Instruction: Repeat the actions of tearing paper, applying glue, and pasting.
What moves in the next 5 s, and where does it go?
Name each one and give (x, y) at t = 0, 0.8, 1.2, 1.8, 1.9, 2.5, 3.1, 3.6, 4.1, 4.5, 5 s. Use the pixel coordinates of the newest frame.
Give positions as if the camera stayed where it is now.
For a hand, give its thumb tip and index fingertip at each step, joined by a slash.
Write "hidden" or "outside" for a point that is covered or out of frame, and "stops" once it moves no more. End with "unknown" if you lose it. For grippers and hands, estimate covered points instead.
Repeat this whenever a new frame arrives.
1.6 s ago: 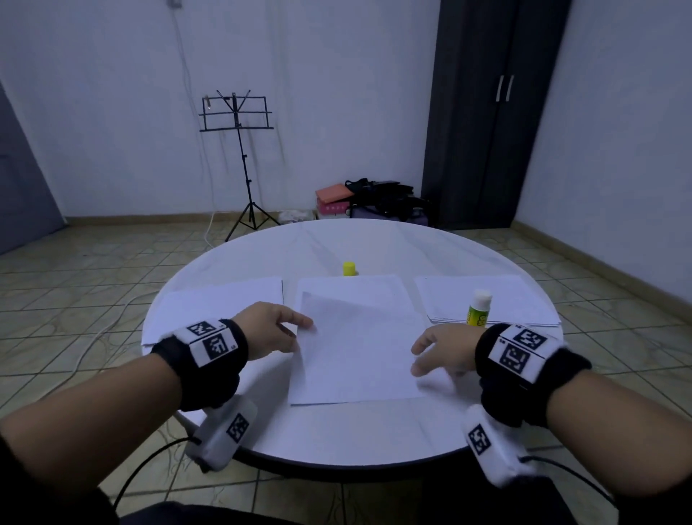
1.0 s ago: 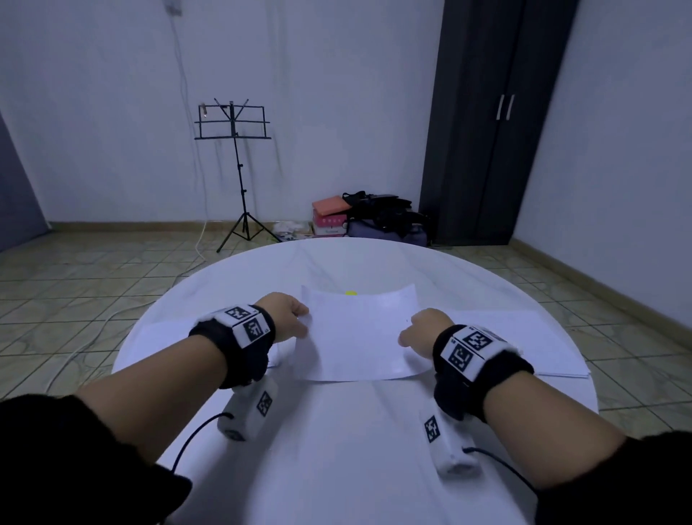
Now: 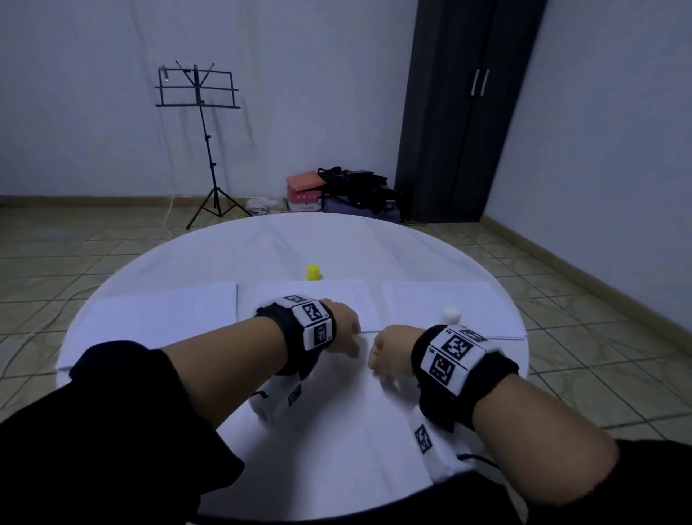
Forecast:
white paper sheet: (449, 304) (449, 304) (456, 302) (458, 298) (459, 298) (452, 294) (453, 291) (449, 285) (448, 284) (451, 284) (455, 287)
left hand: (359, 349)/(356, 326) (405, 317)/(398, 278) (406, 321)/(407, 270) (400, 291)/(410, 292) (397, 298)/(413, 296) (409, 303)/(407, 302) (415, 304)/(424, 297) (415, 302)/(418, 301) (414, 307)/(411, 302) (419, 307)/(411, 303) (420, 308)/(411, 303)
right hand: (379, 362)/(375, 367) (487, 330)/(486, 333) (493, 320)/(503, 321) (491, 317)/(497, 321) (489, 316)/(498, 320) (471, 332)/(472, 327) (452, 329)/(468, 326) (431, 309)/(466, 312) (469, 301)/(475, 303) (463, 314)/(450, 311) (481, 331)/(449, 321)

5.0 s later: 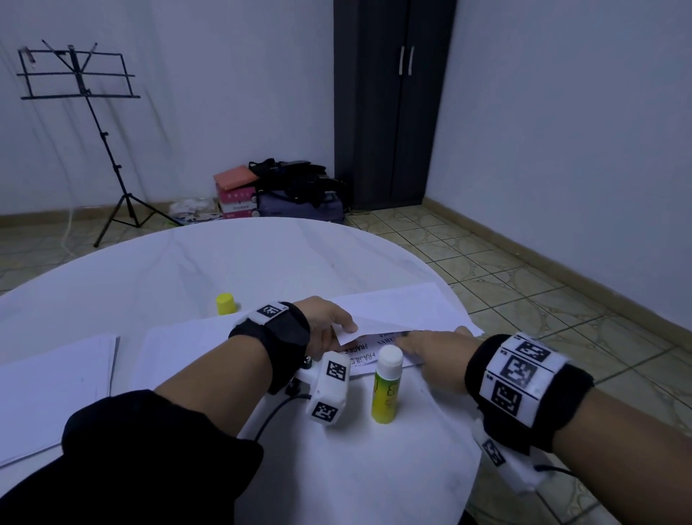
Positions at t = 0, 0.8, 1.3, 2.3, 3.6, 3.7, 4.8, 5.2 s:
white paper sheet: (395, 311) (388, 305) (372, 283) (256, 461) (229, 477) stops
yellow glue stick: (386, 384) (386, 384) (386, 384) (388, 380) (146, 432) (191, 422) outside (301, 459)
left hand: (357, 339)/(349, 327) (355, 340)/(349, 324) (314, 292)/(314, 280) (136, 520)/(162, 443) outside/(142, 519) outside outside/(136, 454) outside/(143, 456)
right hand: (430, 357)/(394, 345) (423, 347)/(412, 317) (415, 342)/(399, 318) (375, 397)/(388, 391) (132, 419)/(164, 415) (176, 409)/(206, 408) outside (284, 459)/(314, 454)

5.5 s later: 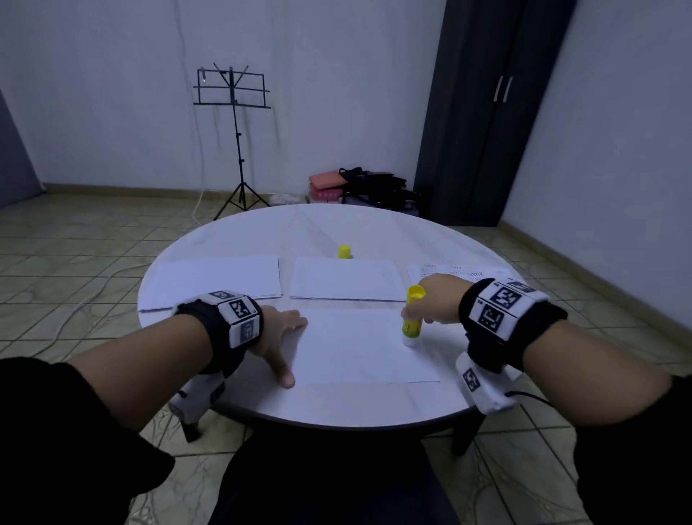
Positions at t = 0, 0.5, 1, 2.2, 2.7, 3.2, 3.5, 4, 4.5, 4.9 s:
white paper sheet: (213, 278) (213, 278) (213, 278) (213, 278) (209, 278) (209, 268) (212, 259) (232, 249) (321, 275) (360, 331)
yellow glue stick: (413, 315) (447, 292) (460, 310) hidden hidden hidden hidden (463, 298) stops
left hand: (289, 380)/(304, 314) (291, 381)/(282, 319) (286, 383)/(277, 319) unknown
right hand: (402, 313)/(421, 317) (447, 316)/(451, 314) (446, 334)/(460, 333) (235, 298)/(247, 298) (234, 296)/(247, 288) (210, 300)/(247, 280) (257, 261)/(261, 255) (279, 243)/(278, 243) (384, 295)/(388, 296) (419, 350)/(439, 343)

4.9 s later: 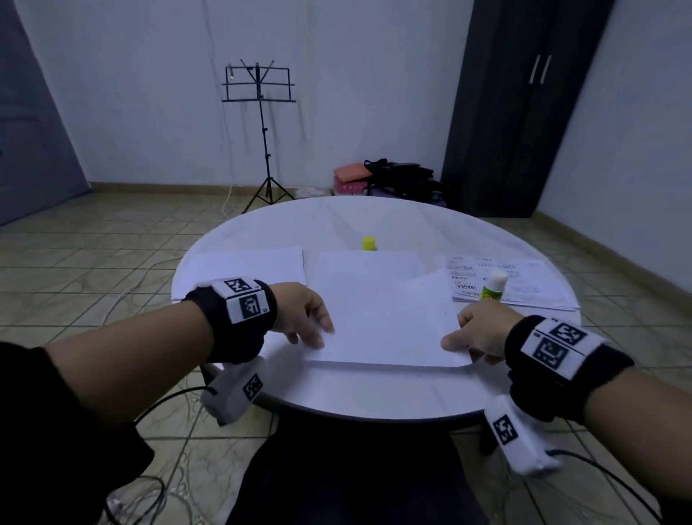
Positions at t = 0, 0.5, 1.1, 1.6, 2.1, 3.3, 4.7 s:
white paper sheet: (384, 323) (383, 333) (383, 333) (382, 333) (382, 332) (414, 365) (376, 339)
left hand: (324, 345)/(330, 329) (323, 360)/(326, 341) (319, 359)/(320, 338) (322, 359)/(321, 339) (322, 360)/(321, 340) (456, 363)/(440, 314) (313, 374)/(313, 314)
right hand: (445, 344)/(467, 337) (442, 354)/(462, 345) (438, 357)/(457, 348) (438, 358)/(459, 348) (439, 356)/(461, 345) (453, 369)/(442, 335) (416, 354)/(411, 312)

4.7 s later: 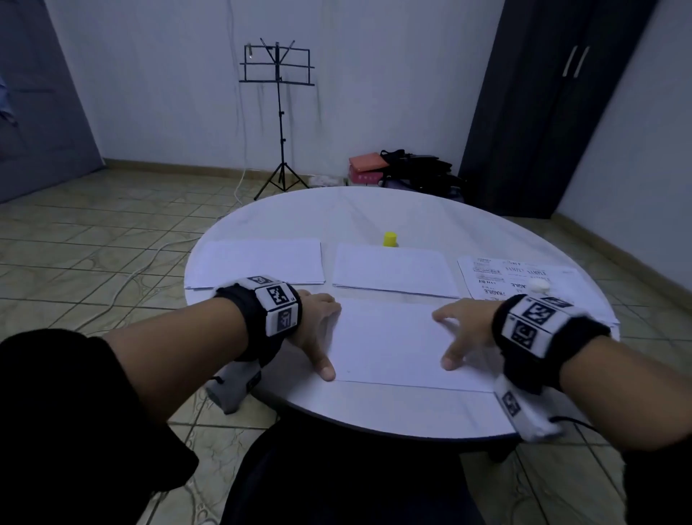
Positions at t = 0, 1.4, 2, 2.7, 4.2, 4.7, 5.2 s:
white paper sheet: (400, 344) (405, 305) (396, 258) (396, 242) stops
left hand: (332, 378)/(331, 312) (330, 299)/(346, 272) (356, 272)/(345, 251) (373, 305)/(357, 271) unknown
right hand: (443, 364)/(436, 317) (449, 332)/(459, 330) (429, 280)/(443, 272) (420, 308)/(436, 299) unknown

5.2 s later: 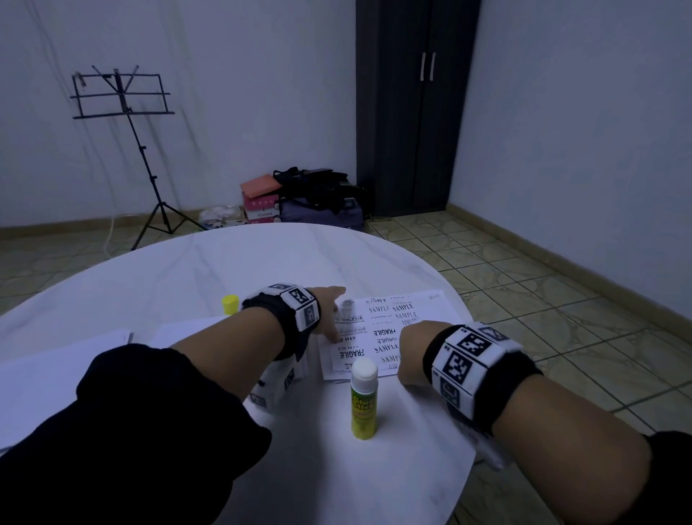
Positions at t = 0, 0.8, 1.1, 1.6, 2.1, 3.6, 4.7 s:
paper sheet with printed text: (389, 330) (388, 330) (388, 327) (390, 325) (390, 318) (384, 317) (201, 428)
yellow glue stick: (364, 398) (364, 398) (364, 398) (364, 398) (364, 398) (364, 398) (354, 415)
left hand: (338, 338)/(334, 284) (341, 328)/(338, 300) (345, 322)/(335, 290) (349, 333)/(330, 328) (346, 323)/(343, 290) (345, 350)/(354, 334) (125, 473)/(168, 412)
right hand: (407, 369)/(410, 368) (409, 355)/(417, 359) (404, 359)/(410, 356) (407, 360)/(412, 362) (408, 359)/(413, 362) (442, 296)/(467, 293) (356, 416)/(364, 387)

